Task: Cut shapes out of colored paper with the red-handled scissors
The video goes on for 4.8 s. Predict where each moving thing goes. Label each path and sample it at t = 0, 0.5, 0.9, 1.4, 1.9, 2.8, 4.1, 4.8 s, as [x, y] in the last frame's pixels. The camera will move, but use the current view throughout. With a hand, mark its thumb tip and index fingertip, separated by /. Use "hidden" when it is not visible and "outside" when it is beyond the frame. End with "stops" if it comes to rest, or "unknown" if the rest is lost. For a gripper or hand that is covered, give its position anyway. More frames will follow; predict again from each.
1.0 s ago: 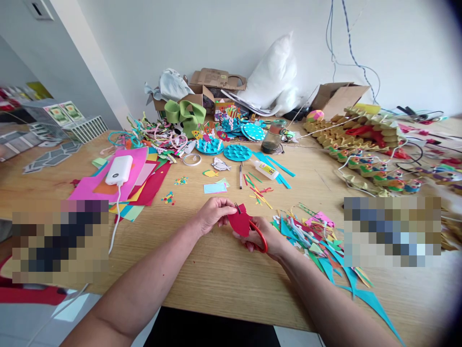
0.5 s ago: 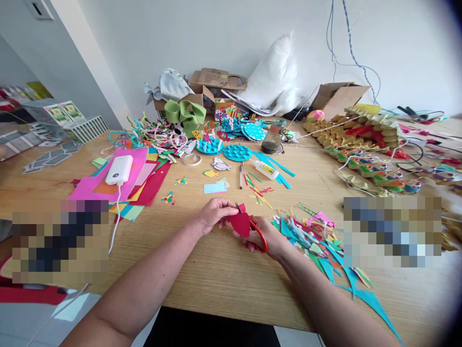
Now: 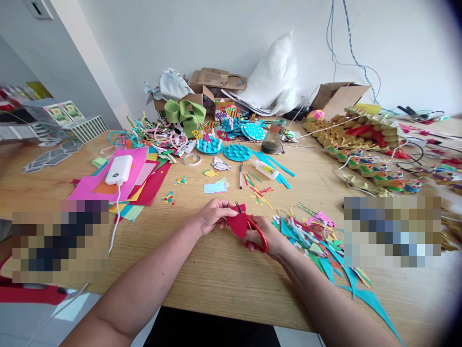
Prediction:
small piece of red paper: [238, 223] [227, 210] stops
right hand: [236, 235]/[238, 235] [234, 233]/[245, 236] [231, 233]/[245, 239] [235, 224]/[242, 237] [237, 219]/[241, 236] stops

